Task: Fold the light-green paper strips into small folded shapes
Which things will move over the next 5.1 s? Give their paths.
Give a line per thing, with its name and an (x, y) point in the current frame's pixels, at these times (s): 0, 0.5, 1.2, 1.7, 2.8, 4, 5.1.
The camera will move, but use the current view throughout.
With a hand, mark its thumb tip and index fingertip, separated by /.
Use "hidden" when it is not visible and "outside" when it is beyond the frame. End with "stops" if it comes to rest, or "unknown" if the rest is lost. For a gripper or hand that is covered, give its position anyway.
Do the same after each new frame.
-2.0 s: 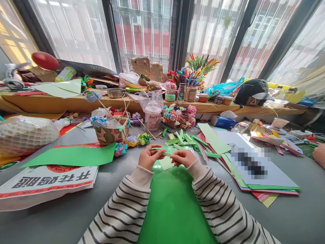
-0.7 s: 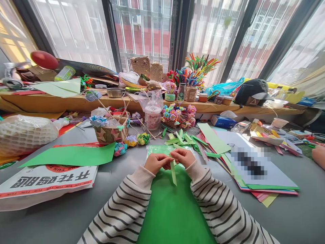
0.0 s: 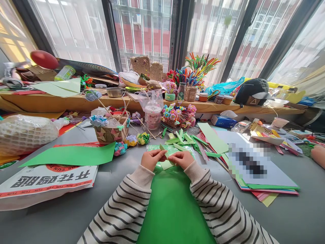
wide light-green paper strip: (166, 165) (166, 165) (166, 165) (166, 165) (170, 160) (165, 148) (175, 166)
left hand: (168, 151)/(167, 154) (168, 153)/(168, 152) (165, 150)/(164, 150) (169, 156)/(167, 151) (168, 166)/(165, 158) (162, 150)/(162, 149) (173, 158)/(173, 159)
right hand: (168, 158)/(170, 160) (169, 158)/(169, 165) (168, 158)/(168, 160) (171, 154)/(171, 157) (175, 152)/(177, 147) (177, 151)/(170, 146) (173, 151)/(171, 153)

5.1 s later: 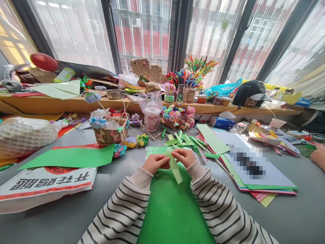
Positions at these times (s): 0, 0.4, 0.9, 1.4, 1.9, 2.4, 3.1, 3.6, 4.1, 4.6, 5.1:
wide light-green paper strip: (174, 167) (175, 170) (172, 165) (172, 163) (171, 161) (166, 155) (175, 169) (175, 169) (174, 170) (173, 168) (174, 173)
left hand: (172, 159)/(172, 160) (173, 161)/(175, 161) (169, 155)/(168, 157) (168, 155)/(167, 156) (167, 154)/(165, 155) (163, 150)/(162, 151) (173, 160)/(173, 160) (174, 162)/(174, 163) (173, 161)/(173, 162) (172, 159)/(170, 161) (169, 157)/(169, 158)
right hand: (172, 153)/(170, 155) (172, 155)/(171, 157) (171, 155)/(171, 157) (169, 159)/(172, 163) (169, 160)/(172, 163) (168, 161)/(171, 162) (172, 154)/(172, 156) (172, 153)/(173, 156) (171, 153)/(172, 156) (172, 154)/(171, 156) (170, 159)/(170, 161)

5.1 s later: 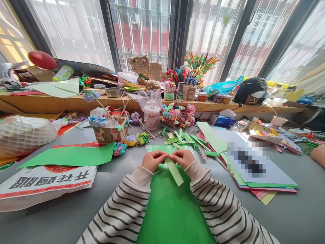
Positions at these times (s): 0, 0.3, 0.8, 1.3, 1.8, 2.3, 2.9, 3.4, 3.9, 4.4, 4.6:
wide light-green paper strip: (174, 171) (175, 172) (173, 165) (171, 161) (165, 153) (162, 149) (164, 152) (161, 148) (171, 159) (171, 164) (171, 164)
left hand: (169, 155)/(168, 156) (169, 155)/(168, 156) (168, 154)/(166, 156) (168, 154)/(167, 155) (165, 151)/(164, 149) (162, 149)/(160, 150) (168, 153)/(166, 156) (164, 150)/(162, 153) (171, 157)/(170, 160) (173, 160)/(171, 162) (173, 159)/(172, 162)
right hand: (170, 157)/(170, 160) (168, 159)/(169, 161) (169, 157)/(169, 160) (170, 156)/(169, 158) (172, 153)/(171, 156) (175, 150)/(174, 153) (172, 153)/(172, 155) (174, 150)/(174, 153) (172, 152)/(174, 156) (175, 149)/(176, 152) (176, 147)/(176, 152)

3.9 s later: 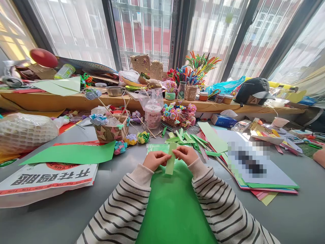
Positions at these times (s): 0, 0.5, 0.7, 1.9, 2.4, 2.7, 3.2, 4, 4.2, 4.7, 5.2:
wide light-green paper strip: (171, 159) (171, 163) (172, 164) (169, 152) (170, 151) (168, 159) (168, 165) (171, 160) (173, 163) (173, 165) (172, 166)
left hand: (172, 156)/(170, 159) (174, 159)/(172, 162) (174, 159)/(173, 162) (173, 156)/(171, 159) (172, 157)/(171, 160) (169, 150)/(174, 158) (173, 157)/(176, 157) (170, 156)/(174, 152) (171, 156)/(174, 155) (171, 155)/(172, 155) (169, 152)/(168, 155)
right hand: (173, 152)/(175, 155) (175, 149)/(176, 152) (177, 147)/(177, 151) (179, 144)/(179, 147) (182, 142)/(181, 144) (177, 148)/(178, 150) (175, 150)/(174, 149) (175, 149)/(173, 150) (175, 150)/(172, 151) (173, 152)/(174, 150) (174, 152)/(170, 151)

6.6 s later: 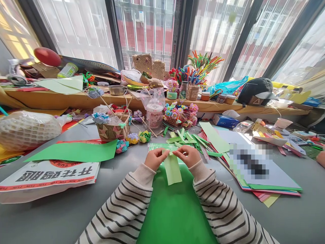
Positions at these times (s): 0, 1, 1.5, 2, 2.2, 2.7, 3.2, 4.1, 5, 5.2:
wide light-green paper strip: (173, 169) (171, 173) (171, 173) (171, 170) (171, 174) (166, 144) (165, 146) (167, 144) (172, 143) (171, 143)
left hand: (171, 152)/(169, 155) (175, 160)/(170, 149) (176, 160)/(171, 149) (174, 157)/(168, 147) (176, 161)/(171, 149) (171, 151)/(165, 147) (170, 152)/(163, 145) (168, 150)/(159, 143) (169, 151)/(160, 143) (170, 152)/(161, 143)
right hand: (174, 152)/(176, 155) (174, 155)/(176, 159) (174, 152)/(179, 160) (173, 152)/(180, 160) (173, 155)/(177, 158) (176, 148)/(180, 150) (171, 155)/(173, 158) (178, 153)/(172, 148) (172, 159)/(170, 157) (173, 154)/(172, 155)

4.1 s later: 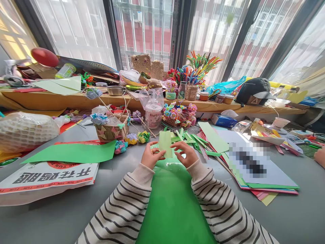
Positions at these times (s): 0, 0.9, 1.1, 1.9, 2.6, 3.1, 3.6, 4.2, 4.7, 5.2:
left hand: (167, 150)/(158, 143) (168, 152)/(159, 143) (168, 153)/(159, 143) (171, 157)/(163, 147) (173, 160)/(166, 147) (171, 156)/(164, 147) (168, 153)/(161, 147) stops
right hand: (177, 154)/(170, 148) (171, 159)/(169, 157) (172, 154)/(170, 155) (172, 153)/(174, 147) (172, 153)/(172, 155) (171, 153)/(173, 157) (170, 153)/(172, 159) (169, 155)/(171, 159) (171, 153)/(172, 156) (171, 152)/(172, 156)

